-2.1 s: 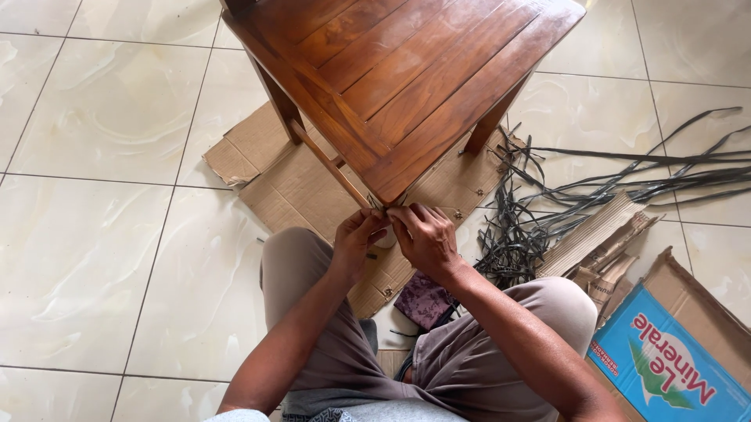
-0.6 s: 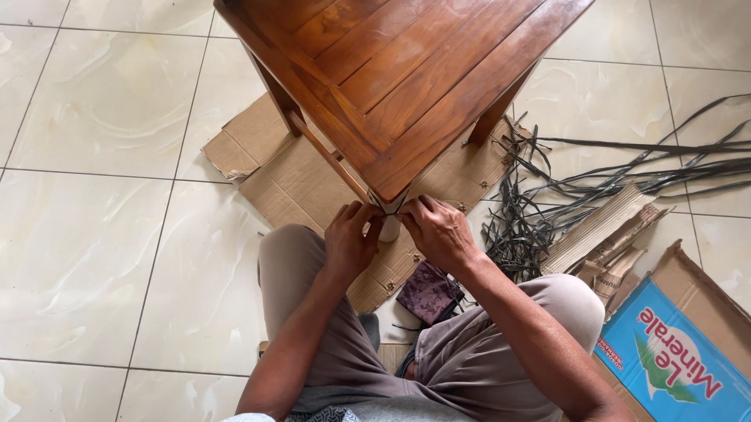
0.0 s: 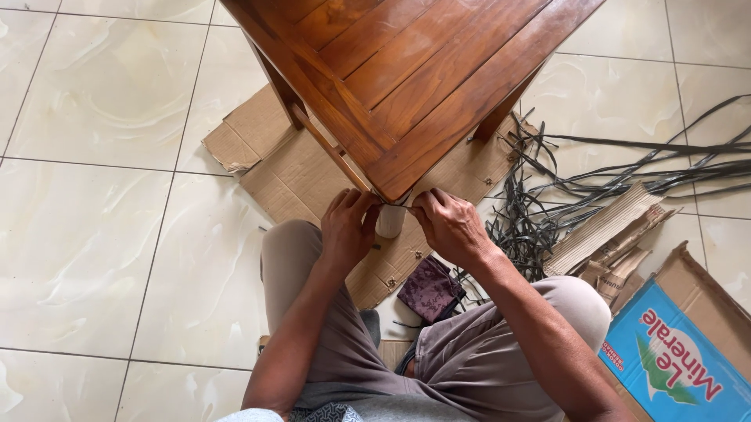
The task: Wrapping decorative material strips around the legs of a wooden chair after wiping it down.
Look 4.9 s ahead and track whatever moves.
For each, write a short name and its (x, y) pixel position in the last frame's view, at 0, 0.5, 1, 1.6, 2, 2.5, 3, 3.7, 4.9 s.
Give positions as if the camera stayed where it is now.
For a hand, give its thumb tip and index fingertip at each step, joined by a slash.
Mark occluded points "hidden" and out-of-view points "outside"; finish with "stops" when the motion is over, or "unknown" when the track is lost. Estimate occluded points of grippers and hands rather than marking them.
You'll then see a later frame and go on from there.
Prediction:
left hand: (377, 206)/(377, 202) (384, 216)/(381, 207) (387, 211)/(387, 209) (385, 221)/(389, 205) (383, 210)/(381, 202) (432, 249)/(423, 246) (451, 274)/(446, 268) (451, 297)/(447, 288) (455, 218)/(462, 222)
right hand: (414, 210)/(422, 206) (412, 213)/(422, 208) (403, 217)/(410, 213) (408, 219)/(417, 212) (420, 207)/(426, 206) (442, 229)/(455, 232) (512, 258)/(518, 264) (507, 283)/(500, 278) (474, 233)/(467, 240)

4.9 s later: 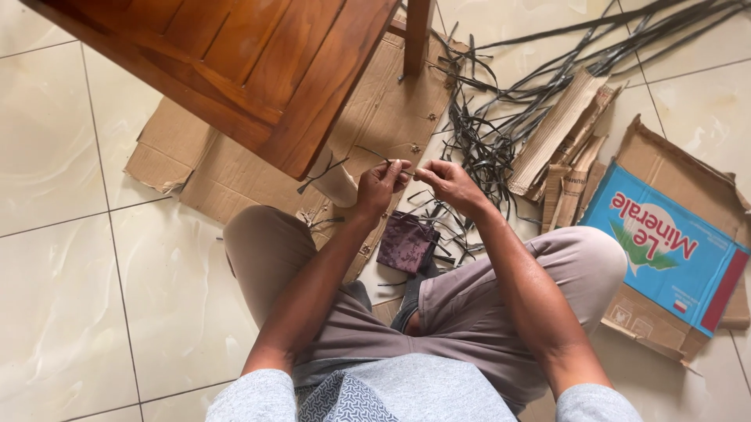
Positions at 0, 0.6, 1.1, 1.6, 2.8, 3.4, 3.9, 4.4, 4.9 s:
short black plastic strip: (393, 165) (394, 116) (366, 178) (372, 178) (345, 161) (338, 181) stops
left hand: (398, 163)/(408, 165) (363, 190)/(358, 185) (299, 160)/(303, 155) (302, 145)/(310, 140) (322, 184)/(325, 183) (337, 191)/(337, 191) (337, 193)/(338, 189) (342, 197)/(343, 196) (333, 200)/(331, 195)
right hand: (418, 172)/(415, 182) (406, 124)/(405, 131) (357, 151)/(344, 143) (351, 141)/(350, 144) (350, 173)/(347, 169) (341, 198)/(344, 199) (348, 203)/(346, 200) (328, 186)/(337, 181) (338, 185)/(341, 184)

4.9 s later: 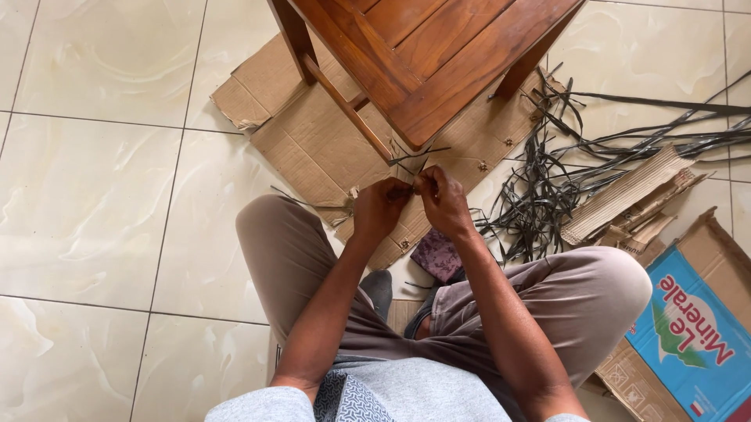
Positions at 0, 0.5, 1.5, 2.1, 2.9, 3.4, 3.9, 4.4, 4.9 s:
left hand: (409, 192)/(407, 187) (410, 204)/(410, 201) (403, 180)/(406, 182) (409, 188)/(405, 182) (399, 183)/(395, 184) (394, 182)/(404, 176) (404, 189)/(410, 192) (400, 173)/(405, 177) (396, 185)/(402, 177)
right hand: (419, 180)/(421, 181) (422, 187)/(417, 178) (415, 181)/(420, 176) (417, 186)/(416, 180) (424, 179)/(431, 177) (429, 180)/(435, 177) (430, 183)/(425, 182) (438, 172)/(428, 173) (435, 181)/(425, 174)

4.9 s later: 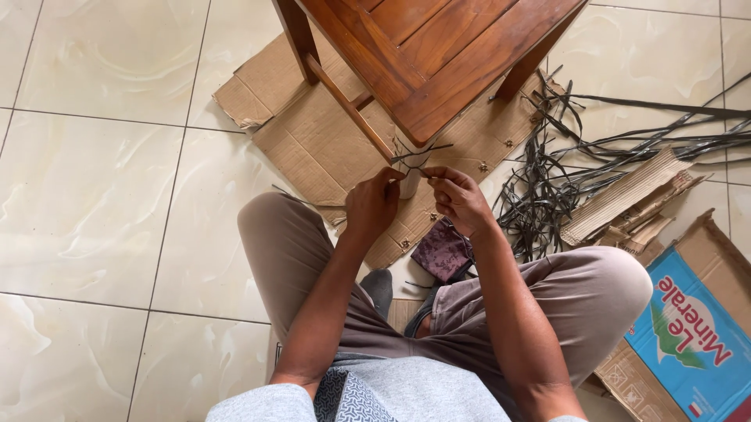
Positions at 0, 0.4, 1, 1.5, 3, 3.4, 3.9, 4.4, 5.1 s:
left hand: (395, 184)/(401, 175) (402, 184)/(407, 182) (396, 167)/(402, 177) (403, 171)/(403, 176) (401, 170)/(401, 175) (402, 169)/(400, 176) (394, 177)/(398, 175) (393, 172)/(393, 172) (394, 164)/(394, 165)
right hand: (434, 180)/(424, 172) (414, 183)/(410, 171) (410, 183)/(410, 173) (408, 184)/(410, 176) (412, 181)/(414, 175) (412, 183)/(410, 173) (406, 186)/(403, 178) (408, 186)/(410, 179) (410, 185)/(413, 185)

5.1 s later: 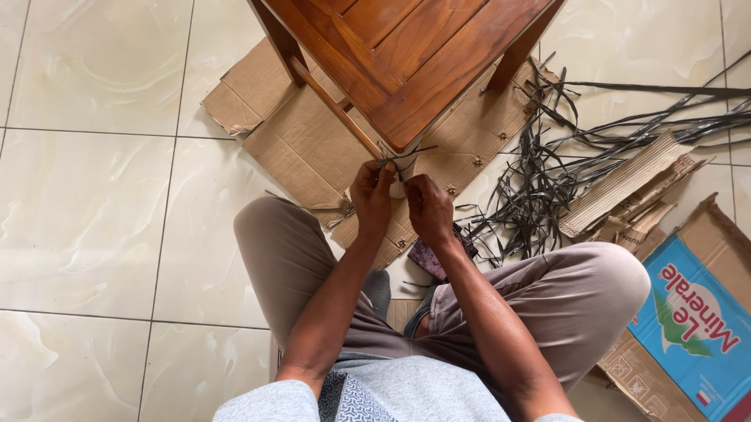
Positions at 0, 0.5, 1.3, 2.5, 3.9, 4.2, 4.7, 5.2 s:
short black plastic strip: hidden hidden hidden (486, 227) (461, 171) (427, 141) (414, 144) (421, 159)
left hand: (389, 165)/(390, 165) (403, 173)/(394, 170) (448, 213)/(440, 209) (454, 226)/(449, 220) (421, 219)/(412, 211) (374, 153)/(370, 152) (380, 153)/(381, 146) (382, 174)/(381, 180)
right hand: (407, 185)/(410, 185) (412, 186)/(414, 186) (445, 214)/(446, 211) (502, 210)/(500, 211) (460, 179)/(456, 180) (441, 152)/(437, 145) (416, 144)/(413, 142) (432, 166)/(433, 170)

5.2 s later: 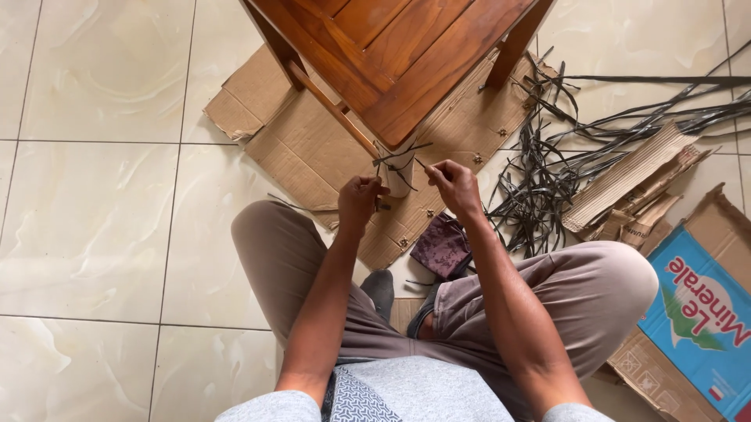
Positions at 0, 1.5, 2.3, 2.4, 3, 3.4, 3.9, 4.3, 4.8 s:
short black plastic strip: (417, 162) (414, 192) (409, 192) (410, 192) (407, 193) stops
left hand: (379, 178)/(378, 183) (399, 198)/(398, 198) (408, 197)/(406, 202) (408, 198)/(410, 200) (408, 204)/(408, 200) (408, 207)/(407, 205) (404, 210)/(400, 205) (398, 202)/(396, 202) (389, 189)/(401, 192)
right hand: (428, 168)/(429, 172) (411, 200)/(412, 206) (408, 208)/(410, 212) (408, 211)/(410, 211) (408, 203)/(406, 195) (402, 199)/(408, 195) (404, 201)/(407, 199) (401, 206)/(398, 197) (405, 202)/(406, 199)

